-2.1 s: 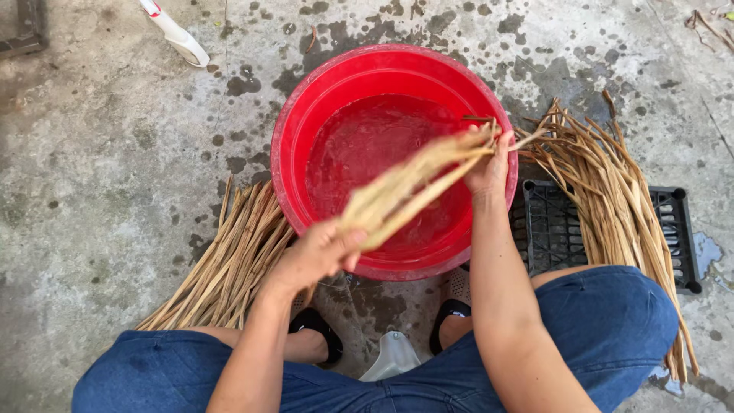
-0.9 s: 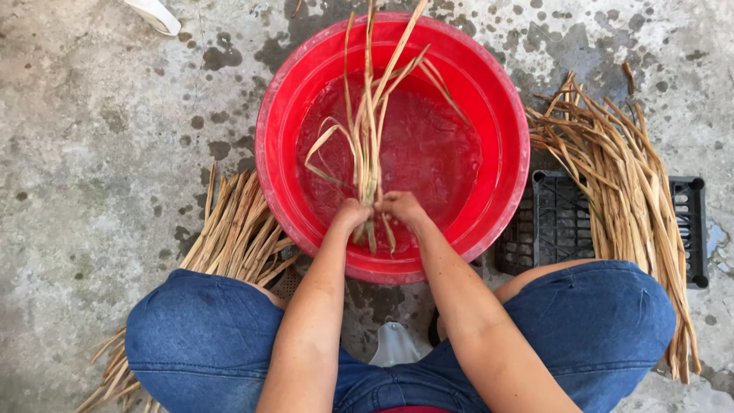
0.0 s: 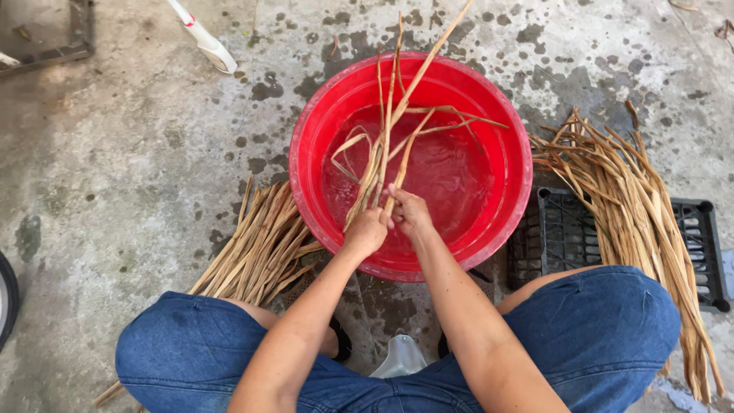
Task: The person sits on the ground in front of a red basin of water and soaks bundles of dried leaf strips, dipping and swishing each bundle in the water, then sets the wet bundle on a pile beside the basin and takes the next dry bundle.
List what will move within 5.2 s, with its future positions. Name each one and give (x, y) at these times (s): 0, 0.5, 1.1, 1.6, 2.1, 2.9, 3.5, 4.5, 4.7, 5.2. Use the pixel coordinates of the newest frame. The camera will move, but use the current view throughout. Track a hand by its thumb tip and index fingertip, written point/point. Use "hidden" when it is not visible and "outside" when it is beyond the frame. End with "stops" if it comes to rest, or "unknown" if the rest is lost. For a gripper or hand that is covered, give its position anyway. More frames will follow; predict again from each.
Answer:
bundle of dried leaf strips: (382, 155) (375, 175) (372, 163) (378, 170) (385, 150) (196, 92) (364, 149) (189, 101) (256, 117) (353, 148)
left hand: (387, 210)/(388, 224) (316, 218)/(329, 221) (278, 185)/(294, 194) (346, 199)/(345, 208) (357, 189)/(349, 187) (212, 126)/(225, 121) (353, 188)/(353, 182) (205, 138)/(221, 134) (269, 148)/(280, 151) (345, 181)/(341, 180)
right hand: (395, 180)/(389, 188) (479, 146)/(454, 151) (476, 159)/(453, 165) (389, 202)/(391, 205) (363, 174)/(359, 175) (401, 179)/(399, 181) (386, 177)/(386, 181) (400, 171)/(399, 173) (368, 193)/(371, 194) (373, 181)/(371, 183)

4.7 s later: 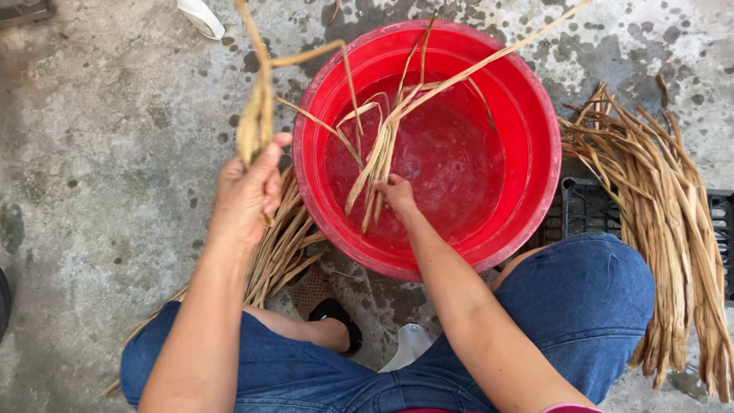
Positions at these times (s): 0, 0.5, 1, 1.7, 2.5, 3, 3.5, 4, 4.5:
bundle of dried leaf strips: (258, 109) (362, 133) (393, 176) (288, 125) (360, 134) (280, 129) (239, 96) (300, 111) (370, 145)
left hand: (274, 145)/(286, 147) (355, 172)/(349, 170) (382, 224)/(377, 225) (300, 157)/(302, 164) (364, 183)/(355, 184) (280, 171)/(285, 179) (252, 130)/(257, 123) (316, 143)/(316, 139) (378, 193)/(380, 194)
right hand: (375, 178)/(379, 178) (383, 167)/(380, 170) (416, 161)/(413, 167) (373, 178)/(378, 178) (374, 162)/(368, 165) (497, 135)/(481, 135) (388, 147)/(386, 145) (435, 150)/(428, 149) (420, 132)/(405, 134)

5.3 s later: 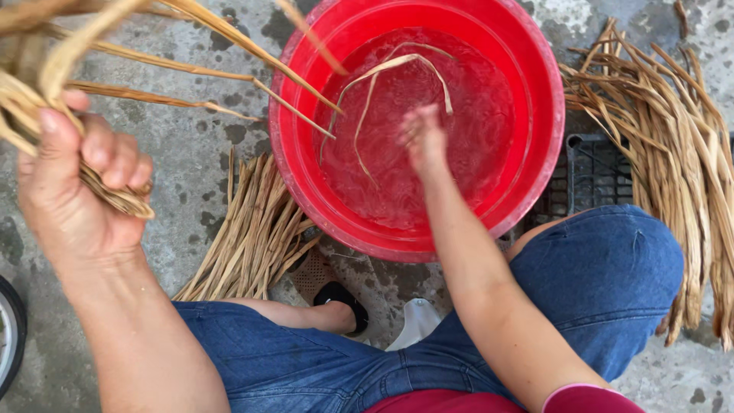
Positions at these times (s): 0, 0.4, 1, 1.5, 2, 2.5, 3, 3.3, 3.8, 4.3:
bundle of dried leaf strips: (40, 86) (26, 71) (112, 73) (135, 63) (177, 73) (324, 109) (342, 115) (350, 119) (345, 122) (451, 87)
left hand: (44, 128)/(81, 133) (57, 107)/(80, 100) (127, 93)/(151, 92) (158, 91)/(176, 93) (207, 97)/(220, 98) (362, 126)/(367, 134) (373, 155)/(377, 153) (398, 178)/(396, 161) (378, 110)/(392, 117) outside
right hand: (431, 104)/(417, 105) (360, 148)/(356, 149) (428, 95)/(438, 89) (398, 108)/(408, 107) (421, 123)/(414, 118) (380, 128)/(394, 80) (374, 145)/(371, 165) (371, 155)/(371, 152) (384, 174)/(396, 129) (557, 155)/(556, 115)

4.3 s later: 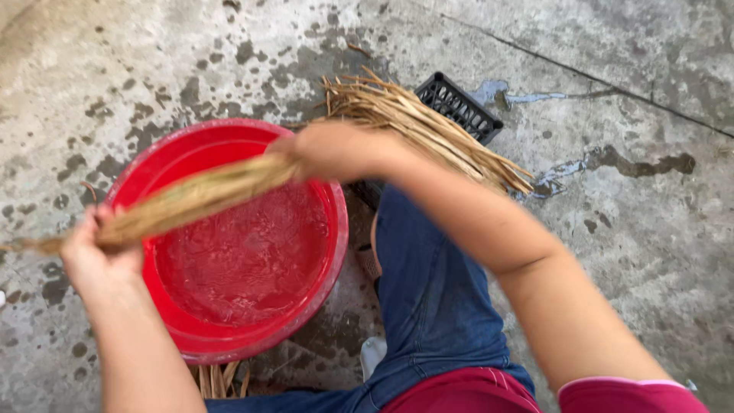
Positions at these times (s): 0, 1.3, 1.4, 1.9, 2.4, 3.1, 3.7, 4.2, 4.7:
bundle of dried leaf strips: (201, 197) (410, 121) (410, 121) (410, 121) hidden hidden hidden hidden hidden
bundle of dried leaf strips: hidden hidden hidden hidden hidden outside outside outside (139, 361)
left hand: (88, 208)/(90, 204) (134, 305)/(118, 287) (140, 311)/(123, 294) (119, 339)/(107, 322) outside outside outside outside unknown
right hand: (298, 182)/(276, 162) (275, 141)/(262, 110) (213, 173)/(195, 143) (221, 197)/(202, 177) (254, 169)/(235, 153) (291, 165)/(274, 145) (306, 159)/(290, 141) (273, 184)/(251, 164) (182, 338)/(79, 273)

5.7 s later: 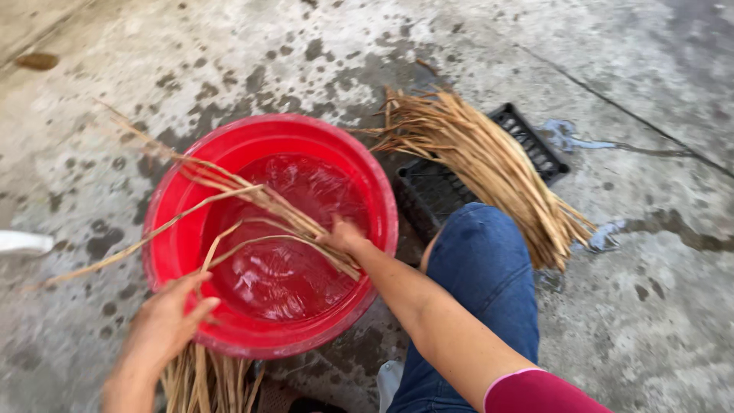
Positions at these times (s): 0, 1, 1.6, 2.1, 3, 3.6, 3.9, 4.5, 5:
bundle of dried leaf strips: (270, 206) (268, 220) (261, 217) (265, 217) (270, 226) (289, 238) (269, 236) (298, 276) (254, 235)
left hand: (215, 298)/(203, 271) (324, 283)/(320, 271) (259, 253)/(296, 257) (305, 270)/(318, 288) (290, 296)/(313, 310) (265, 328)/(277, 319) (275, 298)/(292, 306) (234, 384)/(260, 393) (290, 301)/(296, 303)
right hand: (311, 241)/(330, 210) (315, 269)/(319, 260) (269, 261)/(274, 265) (279, 233)/(275, 238) (267, 262)/(263, 259) (353, 154)/(328, 168) (252, 275)/(249, 287) (345, 163)/(336, 167) (254, 289)/(255, 290)

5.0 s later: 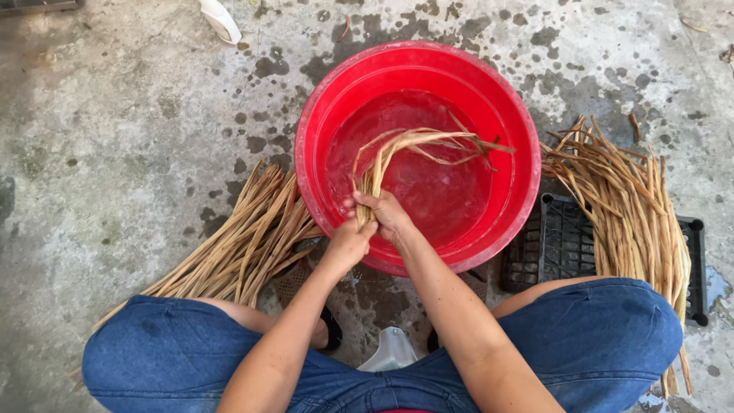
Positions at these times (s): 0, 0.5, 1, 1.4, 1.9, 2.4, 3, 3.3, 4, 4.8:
bundle of dried leaf strips: (390, 149) (448, 229) (375, 160) (392, 155) (410, 212) (376, 151) (398, 199) (389, 148) (401, 165) (377, 158)
left hand: (374, 221)/(374, 226) (417, 284)/(420, 293) (382, 217)/(386, 225) (382, 228)/(389, 238) (345, 237)/(360, 252) (371, 219)/(374, 241) (317, 232)/(328, 251) (349, 213)/(357, 223) (363, 228)/(372, 226) (355, 221)/(357, 224)
right hand: (357, 188)/(354, 190) (478, 164)/(472, 162) (374, 192)/(357, 191) (379, 183)/(374, 184) (502, 166)/(488, 160) (357, 186)/(351, 190) (511, 157)/(490, 152) (400, 166)/(379, 170) (481, 158)/(450, 157) (364, 203)/(357, 202)

